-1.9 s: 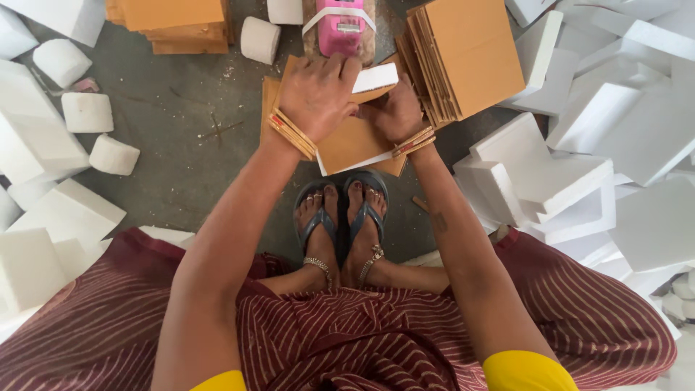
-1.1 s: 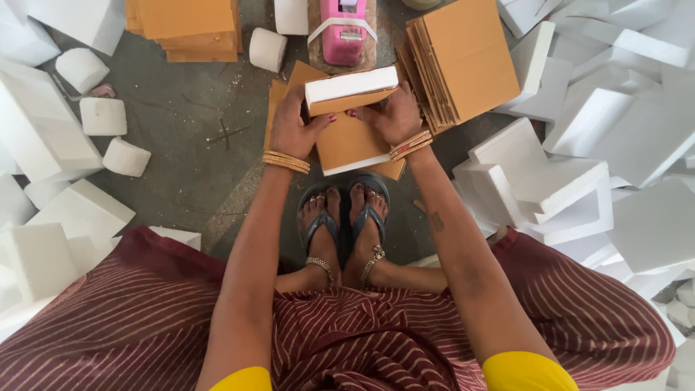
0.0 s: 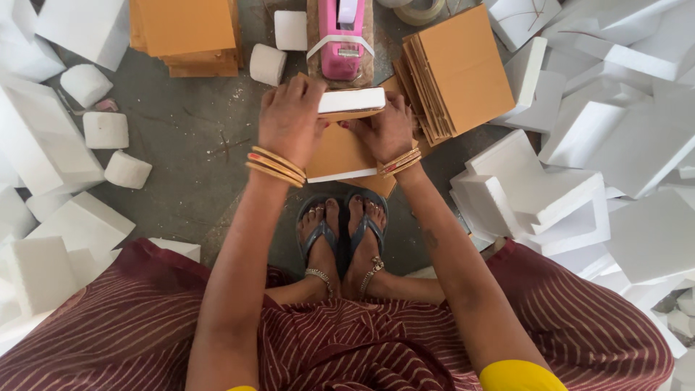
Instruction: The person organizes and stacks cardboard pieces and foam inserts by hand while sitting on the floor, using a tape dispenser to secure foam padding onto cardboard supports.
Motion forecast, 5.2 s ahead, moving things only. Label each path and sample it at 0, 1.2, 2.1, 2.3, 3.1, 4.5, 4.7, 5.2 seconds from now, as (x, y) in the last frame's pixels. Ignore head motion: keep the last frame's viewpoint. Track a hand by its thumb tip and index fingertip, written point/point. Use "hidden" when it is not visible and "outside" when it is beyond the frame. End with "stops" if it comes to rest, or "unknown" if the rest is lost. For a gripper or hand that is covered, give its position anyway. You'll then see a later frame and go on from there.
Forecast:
white foam corner piece lined with brown cardboard: (343, 124) (344, 117) (347, 116) (347, 118) (344, 134) (352, 160) (349, 160) (350, 143)
left hand: (324, 123)/(321, 86) (334, 112)/(328, 80) (334, 121)/(323, 84) (339, 117)/(328, 81) (343, 137)/(332, 110) (341, 146)/(345, 130) (338, 146)/(343, 128) (349, 145)/(344, 111)
right hand: (345, 126)/(357, 102) (358, 129)/(359, 127) (348, 116)/(370, 86) (348, 120)/(367, 95) (352, 77)/(368, 40) (350, 123)/(361, 68) (356, 127)/(375, 83) (371, 145)/(389, 81)

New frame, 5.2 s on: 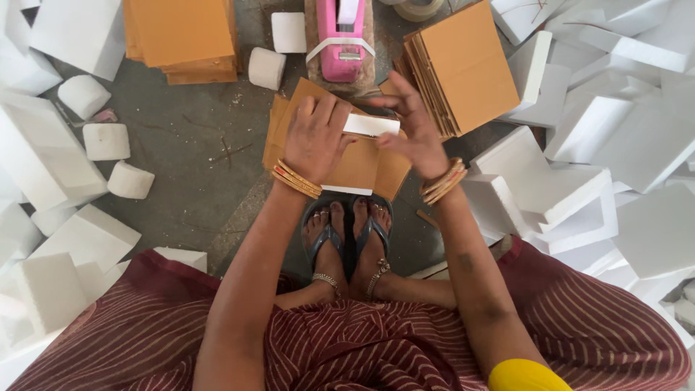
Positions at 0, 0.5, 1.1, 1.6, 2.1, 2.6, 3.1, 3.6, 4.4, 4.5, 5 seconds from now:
white foam corner piece lined with brown cardboard: (355, 139) (357, 131) (320, 99) (341, 127) (334, 129) (343, 123) (345, 128) (344, 131) (351, 121) (350, 122) (346, 131)
left hand: (354, 142)/(348, 108) (341, 131)/(348, 99) (291, 102)/(257, 98) (374, 166)/(365, 159) (328, 134)/(295, 82) (338, 121)/(309, 88) (327, 132)/(317, 97) (328, 137)/(319, 107) (332, 120)/(324, 86) (330, 122)/(325, 85) (321, 136)/(323, 104)
right hand: (376, 141)/(393, 75) (350, 136)/(375, 97) (353, 133)/(372, 97) (374, 125)/(362, 86) (367, 132)/(345, 94) (353, 126)/(370, 65) (360, 129)/(367, 100) (357, 42)/(358, 51) (356, 115)/(372, 122) (355, 119)/(385, 116) (384, 79)/(386, 51)

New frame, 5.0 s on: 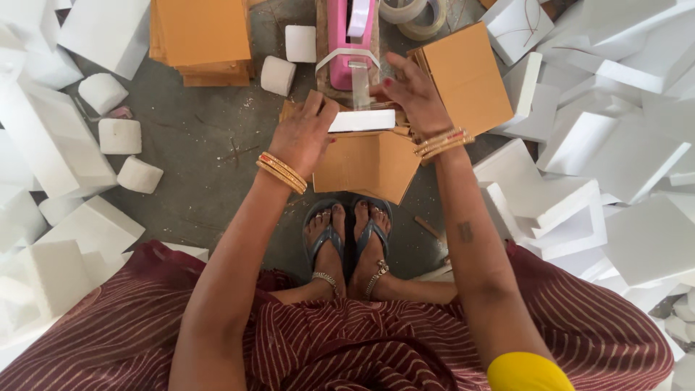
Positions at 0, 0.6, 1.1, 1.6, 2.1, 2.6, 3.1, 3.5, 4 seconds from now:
white foam corner piece lined with brown cardboard: (354, 136) (355, 132) (347, 144) (353, 160) (347, 123) (347, 143) (350, 129) (359, 118) (356, 132)
left hand: (329, 141)/(333, 110) (333, 140)/(335, 109) (326, 148)/(326, 126) (330, 152)/(338, 132) (327, 135)/(294, 114) (338, 144)/(332, 106) (342, 131)/(336, 97) (345, 120)/(337, 92) (342, 134)/(339, 103)
right hand: (390, 90)/(392, 66) (354, 87)/(359, 57) (344, 104)/(350, 63) (356, 130)/(373, 87) (376, 152)/(383, 127) (377, 133)/(368, 104) (377, 75)/(378, 78) (363, 133)/(365, 136) (398, 127)/(396, 110)

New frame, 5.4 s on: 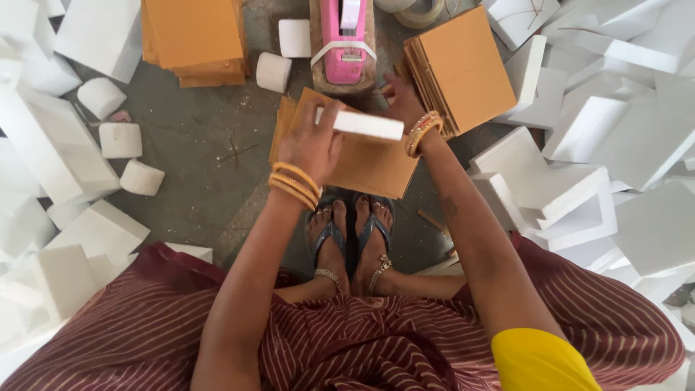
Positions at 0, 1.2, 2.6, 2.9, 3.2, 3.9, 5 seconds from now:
white foam corner piece lined with brown cardboard: (356, 135) (332, 106) (350, 134) (352, 137) (358, 130) (360, 121) (366, 121)
left hand: (342, 134)/(340, 104) (304, 108)/(289, 85) (338, 128)/(332, 100) (337, 134)/(331, 107) (344, 127)/(336, 97) (342, 107)/(334, 84) (347, 107)/(343, 85)
right hand: (370, 113)/(386, 69) (370, 136)/(363, 123) (393, 147)/(385, 103) (403, 68)/(397, 59) (362, 36)/(367, 49) (364, 134)/(365, 132) (370, 136)/(373, 152)

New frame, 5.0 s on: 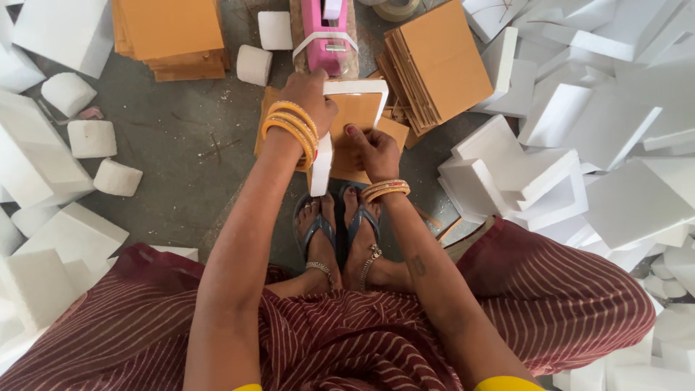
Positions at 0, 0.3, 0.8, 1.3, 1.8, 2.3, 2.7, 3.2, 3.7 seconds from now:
white foam corner piece lined with brown cardboard: (346, 114) (344, 118) (341, 117) (338, 116) (339, 145) (342, 147) (336, 113) (334, 112) (355, 83)
left hand: (327, 100)/(321, 78) (322, 109)/(314, 87) (324, 121)/(316, 90) (326, 123)/(316, 94) (327, 151)/(321, 120) (327, 152)/(324, 122) (320, 113)/(313, 83) (316, 109)/(311, 82) (325, 112)/(328, 90)
right hand: (351, 128)/(355, 145) (375, 145)/(384, 151) (334, 73)/(339, 39) (333, 68)/(345, 36) (337, 113)/(337, 72) (344, 122)/(335, 94) (370, 112)/(385, 65) (337, 132)/(366, 72) (433, 90)/(412, 50)

